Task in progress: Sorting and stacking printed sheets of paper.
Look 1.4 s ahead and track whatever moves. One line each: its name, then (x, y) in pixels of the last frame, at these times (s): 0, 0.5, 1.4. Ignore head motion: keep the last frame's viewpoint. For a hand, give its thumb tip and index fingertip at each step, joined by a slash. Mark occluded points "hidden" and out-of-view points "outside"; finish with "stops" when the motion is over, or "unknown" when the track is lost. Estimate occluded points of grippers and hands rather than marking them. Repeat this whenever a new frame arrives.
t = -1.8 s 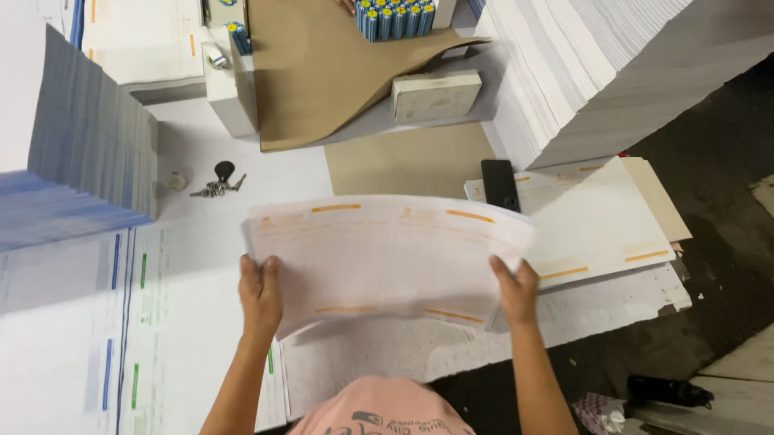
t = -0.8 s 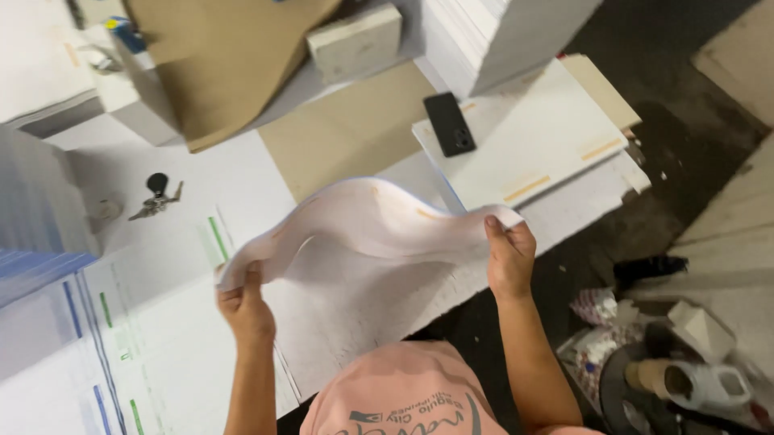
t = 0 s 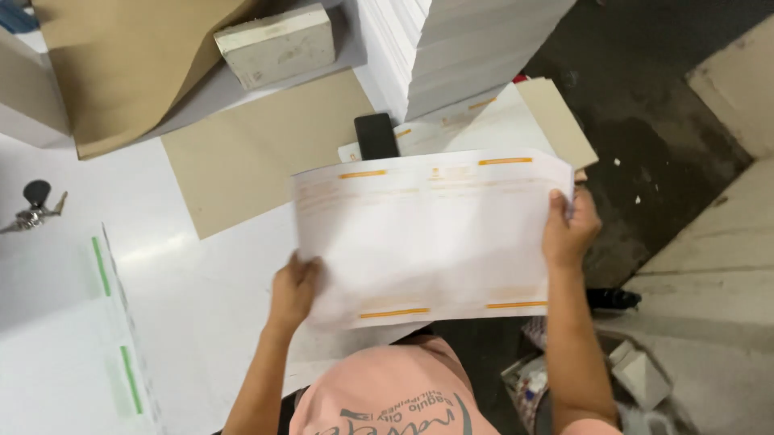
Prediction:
stack of orange-marked printed sheets: (433, 238) (457, 189) (453, 186)
black smartphone: (377, 139) (367, 122) (337, 153)
left hand: (312, 264)/(308, 259) (366, 199)/(360, 184) (356, 192)/(321, 176)
right hand: (551, 192)/(559, 192) (526, 125)/(525, 123) (518, 120)/(518, 120)

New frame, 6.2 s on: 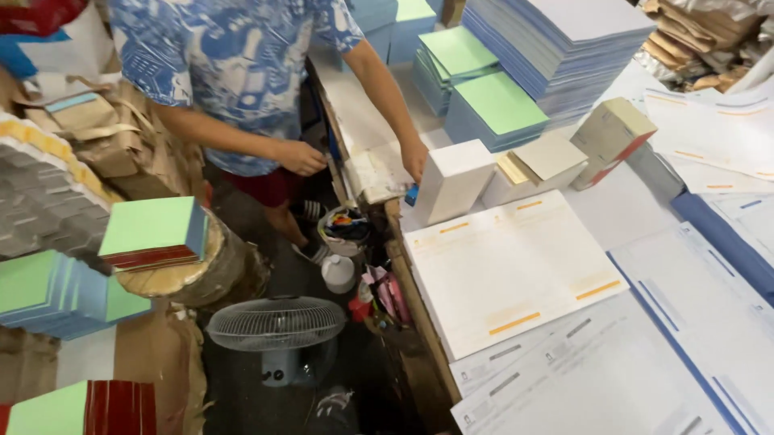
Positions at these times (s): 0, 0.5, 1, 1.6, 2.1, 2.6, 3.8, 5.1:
collated bundle of printed sheets with orange-marked top: (510, 272) (510, 272) (510, 272) (510, 272) (504, 241) (538, 315) outside outside
set of printed sheets with orange-marked top: hidden hidden hidden hidden hidden (497, 218) (506, 261) (519, 336)

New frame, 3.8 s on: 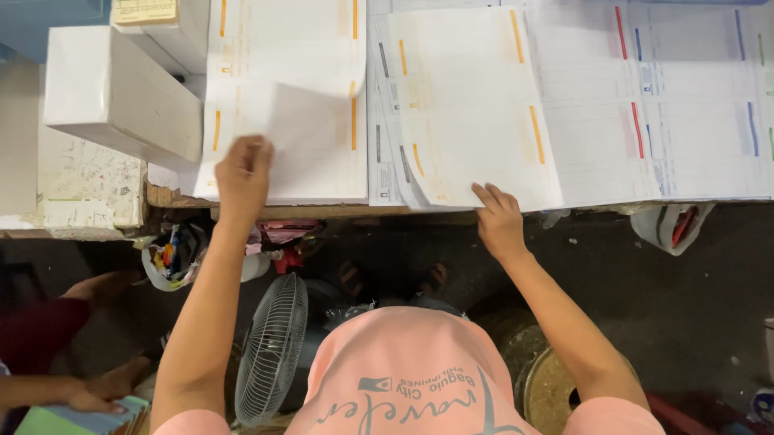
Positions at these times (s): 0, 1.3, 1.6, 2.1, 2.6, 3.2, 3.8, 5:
collated bundle of printed sheets with orange-marked top: (474, 109) (526, 110) (538, 124) (580, 103) (577, 103) (687, 85) outside outside
set of printed sheets with orange-marked top: (287, 91) (370, 124) (386, 105) (416, 99) (407, 92) (492, 80) (598, 107) (649, 105)
left hand: (272, 147)/(265, 139) (436, 225)/(443, 208) (432, 196)/(433, 190) (435, 195)/(432, 194) (410, 178)/(403, 179) (518, 185)/(549, 165) (609, 204)/(612, 199) (704, 207)/(716, 198)
right hand: (480, 213)/(478, 210) (529, 216)/(518, 204) (555, 217)/(558, 206) (592, 216)/(594, 206) (579, 202)/(588, 206) (721, 146)/(742, 113) (749, 197)/(750, 194) outside

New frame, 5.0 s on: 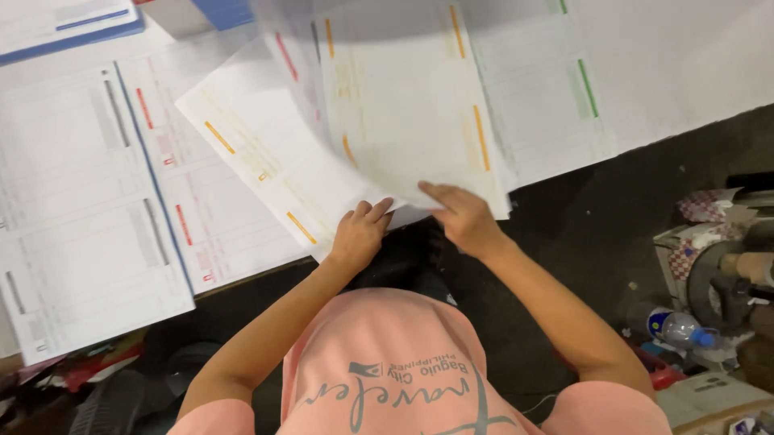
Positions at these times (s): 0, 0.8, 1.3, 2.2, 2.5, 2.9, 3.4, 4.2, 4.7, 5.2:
collated bundle of printed sheets with orange-marked top: (405, 103) (546, 59) (547, 60) outside (522, 80) (496, 73) (526, 76) (539, 88) (519, 113) (518, 128)
set of printed sheets with orange-marked top: (266, 145) (365, 104) (367, 103) (457, 107) (436, 150) hidden hidden hidden hidden hidden
left hand: (381, 228)/(389, 215) (393, 204)/(393, 199) (385, 195)/(372, 195) (491, 213)/(506, 197) (501, 193)/(502, 187) (521, 199)/(529, 185) (502, 179)/(494, 181) (205, 277)/(196, 270) outside outside
right hand: (440, 207)/(432, 197) (549, 160)/(548, 158) (559, 139)/(560, 137) (652, 79)/(638, 74) (560, 168)/(552, 161) (555, 135)/(551, 117) (552, 174)/(552, 170) (528, 162)/(516, 151) (497, 183)/(488, 172) (496, 179)/(487, 166)

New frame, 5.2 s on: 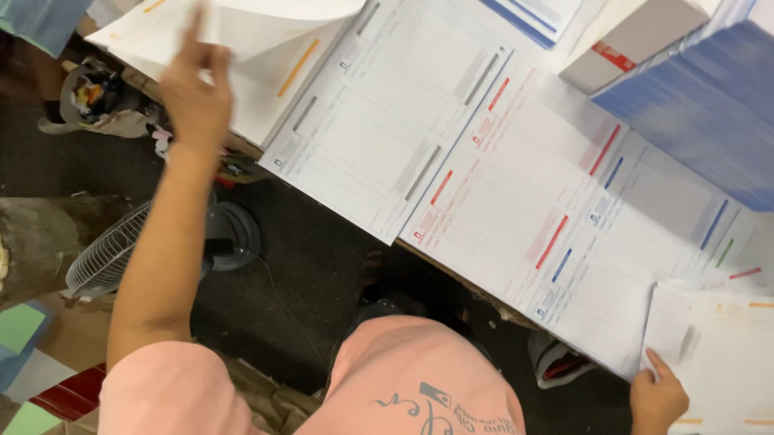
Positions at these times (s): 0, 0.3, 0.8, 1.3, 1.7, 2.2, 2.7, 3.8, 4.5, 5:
collated bundle of printed sheets with orange-marked top: (716, 360) (719, 367) (723, 368) (729, 365) (749, 370) (755, 369) (759, 368) outside outside outside
set of printed sheets with orange-marked top: (230, 36) (346, 87) (365, 105) (420, 125) (466, 143) (521, 191) (559, 201) (702, 315) (723, 337) (719, 330)
left hand: (234, 61)/(235, 44) (357, 220)/(370, 207) (363, 203)/(356, 200) (368, 171)/(382, 165) (414, 244)/(429, 235) (474, 279)/(495, 274) (489, 292)/(492, 281) (592, 324)/(596, 321) (627, 369)/(623, 366) (626, 359)/(616, 350)
right hand: (649, 371)/(649, 353) (647, 373)/(647, 358) (645, 374)/(645, 359) (647, 371)/(646, 358) (643, 372)/(647, 356) (646, 370)/(650, 353) (646, 369)/(651, 353) outside outside outside

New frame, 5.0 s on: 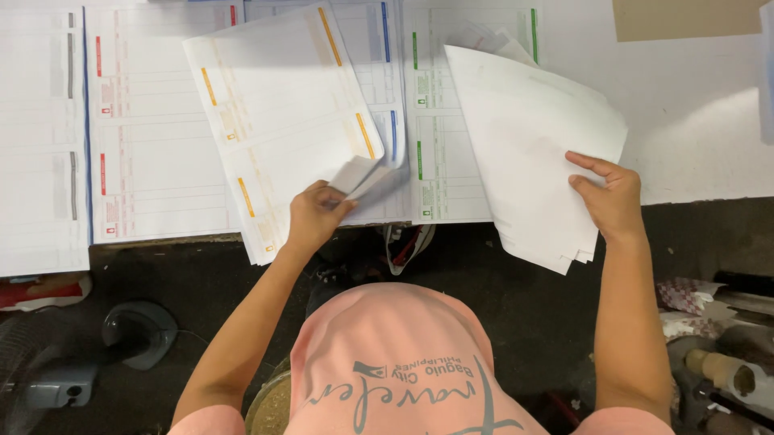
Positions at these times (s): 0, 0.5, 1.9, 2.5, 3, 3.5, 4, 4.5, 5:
collated bundle of printed sheets with orange-marked top: (536, 151) (535, 151) (491, 107) (491, 77) (483, 98) (476, 102) (526, 70) (407, 161) (445, 99)
set of printed sheets with orange-marked top: (284, 121) (285, 121) (388, 201) hidden hidden hidden hidden hidden hidden
left hand: (353, 203)/(345, 202) (344, 186)/(337, 189) (448, 228)/(462, 222) (437, 229)/(446, 207) (436, 200)/(435, 195) (353, 179)/(355, 171) (322, 129)/(299, 108) (307, 144)/(300, 137) (283, 116)/(269, 98)
right hand: (570, 179)/(569, 156) (571, 187)/(575, 163) (483, 206)/(488, 207) (524, 144)/(525, 97) (475, 202)/(474, 202) (511, 159)/(514, 160) (672, 65)/(698, 56) (500, 147)/(506, 133) (570, 127)/(577, 122)

